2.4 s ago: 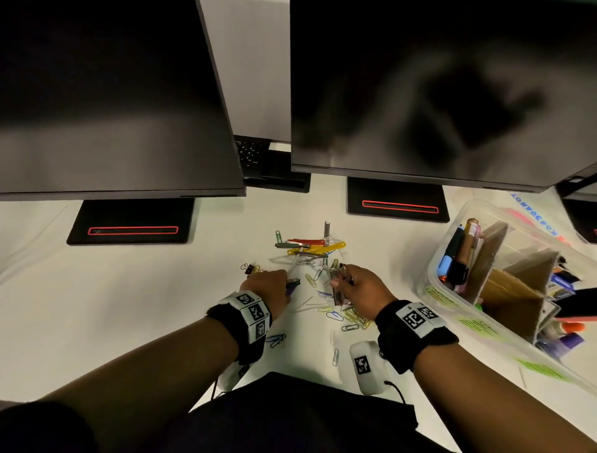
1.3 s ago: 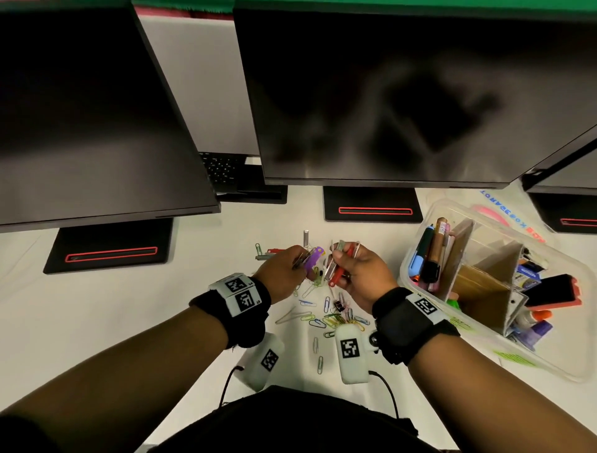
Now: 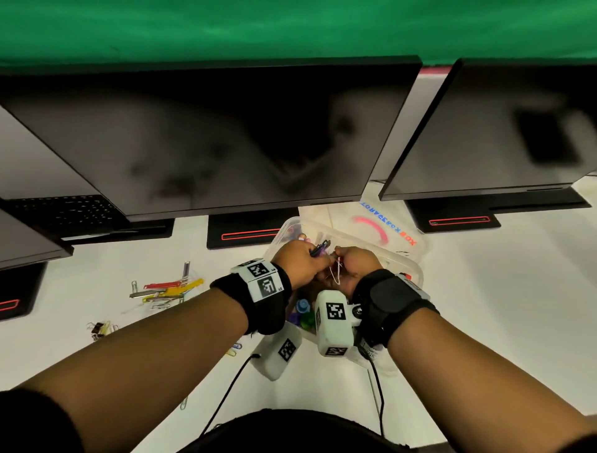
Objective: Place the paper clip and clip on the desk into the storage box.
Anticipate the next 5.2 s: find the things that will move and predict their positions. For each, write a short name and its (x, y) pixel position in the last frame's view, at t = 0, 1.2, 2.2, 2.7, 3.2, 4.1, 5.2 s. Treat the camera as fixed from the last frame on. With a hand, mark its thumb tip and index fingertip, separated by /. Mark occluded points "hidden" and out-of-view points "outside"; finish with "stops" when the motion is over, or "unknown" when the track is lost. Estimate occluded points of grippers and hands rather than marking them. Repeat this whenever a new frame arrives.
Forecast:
clear plastic storage box: (343, 280) (348, 288) (310, 274) (313, 286) stops
red fastener strip: (163, 285) (163, 285) (163, 286) (162, 286) (172, 313) hidden (134, 307)
yellow fastener strip: (166, 294) (166, 294) (172, 289) (111, 338) stops
yellow fastener strip: (187, 287) (187, 287) (187, 287) (187, 287) (187, 287) (187, 287) (186, 316)
bunch of gray and silver fastener strips: (146, 292) (146, 292) hidden hidden hidden (155, 314) (114, 301)
silver metal fastener strip: (186, 271) (186, 271) (186, 271) (186, 271) (186, 292) (201, 299) (187, 296)
left hand: (334, 254)/(322, 273) (325, 255)/(328, 240) (151, 293)/(164, 286) (124, 305)/(142, 288) (154, 326)/(164, 301) (133, 319)/(143, 311) (115, 312)/(118, 304)
right hand: (335, 258)/(323, 256) (344, 366)/(323, 324) (204, 313)/(205, 310) (176, 303)/(169, 279) (167, 325)/(168, 316) (198, 298)/(192, 302) (176, 305)/(164, 302)

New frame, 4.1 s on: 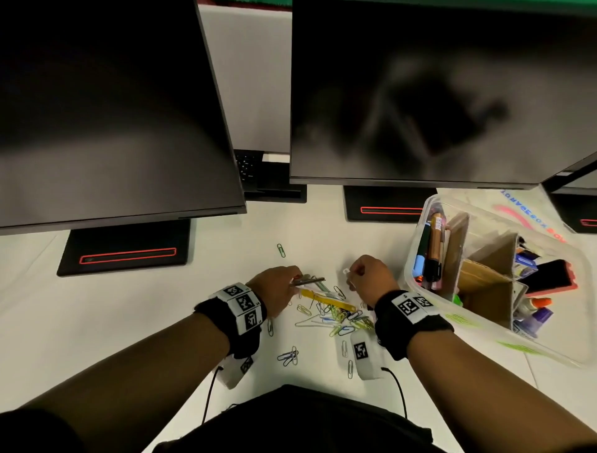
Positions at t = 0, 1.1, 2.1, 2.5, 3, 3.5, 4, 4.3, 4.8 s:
red fastener strip: hidden (281, 272) (305, 263) (312, 244) (307, 232) (303, 242) (312, 255) (315, 265) (301, 252)
yellow fastener strip: (340, 305) (336, 288) hidden hidden (363, 271) (354, 275) (365, 264) (383, 261) (374, 276)
bunch of gray and silver fastener strips: (308, 281) (267, 264) (282, 261) (286, 248) (281, 238) (278, 246) (287, 259) (288, 264) (277, 253)
silver metal fastener strip: (348, 272) (339, 268) (332, 271) (345, 244) (349, 272) (346, 270) (357, 260) (376, 257) (369, 272)
left hand: (298, 284)/(299, 276) (280, 275)/(280, 267) (289, 255)/(294, 259) (292, 239)/(298, 243) (285, 229)/(293, 231) (282, 238)/(289, 240) (296, 247)/(300, 247) (298, 254)/(302, 258) (285, 243)/(287, 247)
right hand: (354, 271)/(352, 275) (337, 276)/(326, 272) (330, 275)/(332, 274) (339, 255)/(330, 253) (340, 279)/(337, 279) (328, 279)/(327, 285) (340, 261)/(331, 269) (358, 254)/(351, 263) (359, 279)/(353, 290)

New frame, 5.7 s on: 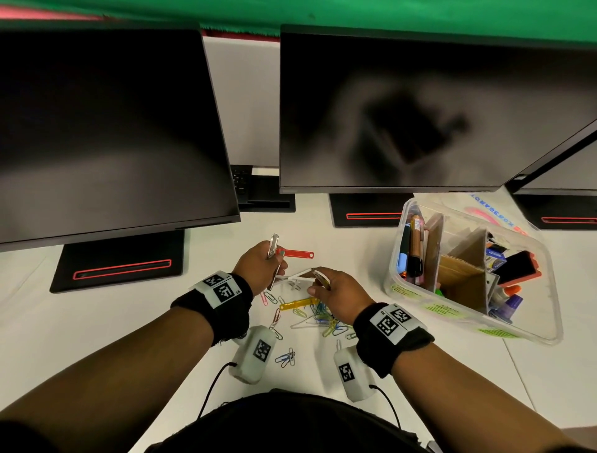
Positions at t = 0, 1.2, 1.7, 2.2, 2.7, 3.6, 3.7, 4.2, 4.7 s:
red fastener strip: (298, 254) (311, 260) (301, 259) (310, 250) (394, 224) hidden hidden hidden hidden
yellow fastener strip: hidden hidden hidden hidden (425, 221) (471, 257) (471, 257) hidden hidden
bunch of gray and silver fastener strips: (274, 256) (285, 261) (277, 255) (284, 247) (329, 239) (446, 187) (463, 185) hidden hidden
silver metal fastener strip: (321, 278) (336, 272) (350, 258) (348, 262) (432, 225) hidden hidden hidden hidden
left hand: (281, 248)/(283, 251) (293, 256)/(297, 256) (285, 254)/(290, 257) (292, 248)/(298, 251) (334, 245)/(347, 243) (450, 193)/(441, 198) (464, 192)/(454, 194) (466, 235)/(465, 217) (428, 240)/(437, 238)
right hand: (309, 286)/(300, 277) (317, 281)/(318, 295) (333, 259)/(331, 274) (334, 261)/(329, 274) (410, 228)/(406, 244) (491, 269)/(486, 264) (498, 284)/(490, 281) (520, 329)/(494, 307) (529, 344)/(494, 320)

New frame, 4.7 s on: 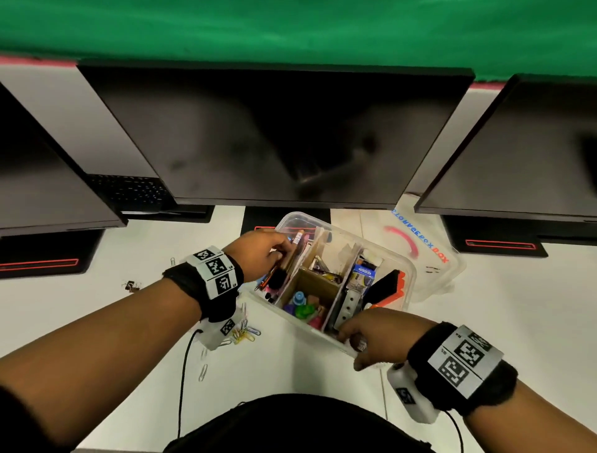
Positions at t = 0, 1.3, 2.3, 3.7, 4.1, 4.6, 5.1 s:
yellow fastener strip: hidden (183, 303) (148, 293) hidden (173, 290) (174, 289) (128, 290)
white plastic fastener prong: (159, 324) (159, 324) hidden hidden hidden hidden (159, 303)
left hand: (278, 251)/(293, 250) (170, 309)/(180, 299) (181, 305)/(188, 300) (165, 277)/(168, 289) (168, 280)/(170, 291) (170, 272)/(174, 289) (114, 282)/(109, 293)
right hand: (349, 363)/(335, 336) (195, 320)/(200, 322) (207, 298)/(210, 292) (208, 273)/(191, 280) (190, 279)/(177, 285) (190, 281)/(175, 288) (182, 302)/(177, 293)

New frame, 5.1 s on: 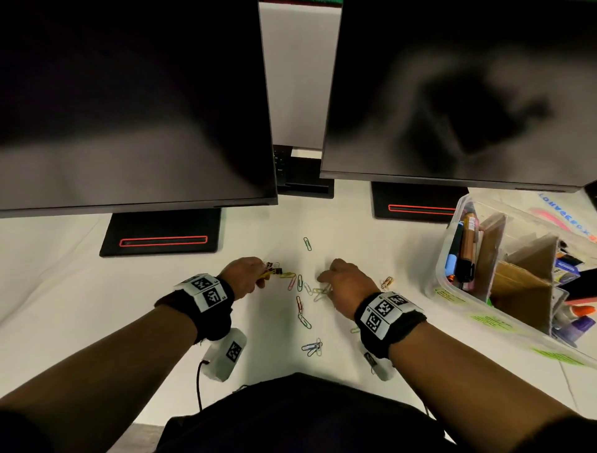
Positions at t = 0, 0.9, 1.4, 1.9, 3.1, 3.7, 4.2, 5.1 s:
pile of colored paper clips and binder clips: (315, 297) (315, 297) (315, 297) (315, 297) (315, 297) (349, 298) (334, 303) (355, 312)
yellow fastener strip: (278, 275) (370, 236) (447, 237) (534, 239) hidden hidden hidden hidden
white plastic fastener prong: (323, 291) (471, 244) (529, 258) hidden hidden hidden hidden hidden
left hand: (263, 265)/(266, 279) (378, 238)/(370, 257) (457, 238)/(458, 257) (531, 240)/(512, 243) (268, 287)/(259, 260) (299, 284)/(300, 263) (305, 290)/(317, 277) (339, 281)/(350, 286)
right hand: (331, 288)/(318, 277) (484, 239)/(470, 239) (549, 261)/(531, 254) (578, 263)/(577, 260) (383, 313)/(382, 281) (360, 311)/(364, 286) (343, 304)/(329, 290) (389, 279)/(401, 306)

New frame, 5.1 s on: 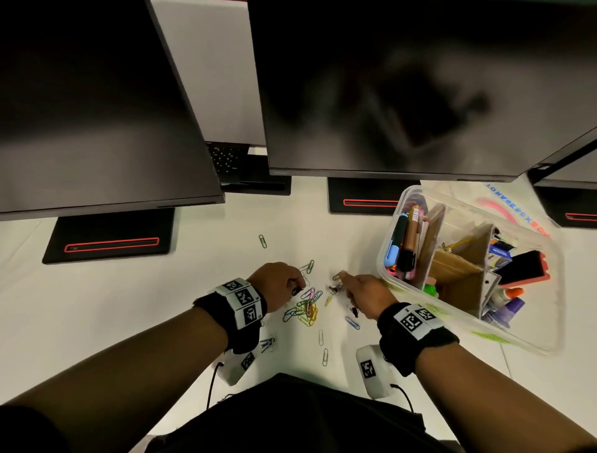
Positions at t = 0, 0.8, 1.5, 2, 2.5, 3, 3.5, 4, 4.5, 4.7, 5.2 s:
pile of colored paper clips and binder clips: (306, 307) (306, 307) (306, 307) (306, 307) (301, 299) (296, 299) (297, 301) (301, 307) (293, 309) (295, 308) (299, 310)
left hand: (291, 277)/(303, 280) (296, 272)/(307, 277) (281, 278)/(295, 283) (278, 284)/(291, 284) (268, 289)/(276, 285) (279, 332)/(279, 282) (273, 258)/(266, 227) (283, 293)/(293, 277) (274, 341)/(276, 292) (284, 334)/(279, 283) (295, 312)/(293, 295)
right hand: (340, 272)/(350, 298) (339, 269)/(340, 271) (331, 277)/(339, 283) (324, 304)/(343, 290) (314, 323)/(329, 278) (312, 326)/(313, 280) (313, 292)/(312, 255) (334, 296)/(332, 261) (320, 367)/(312, 296) (307, 320)/(316, 269) (306, 308)/(297, 291)

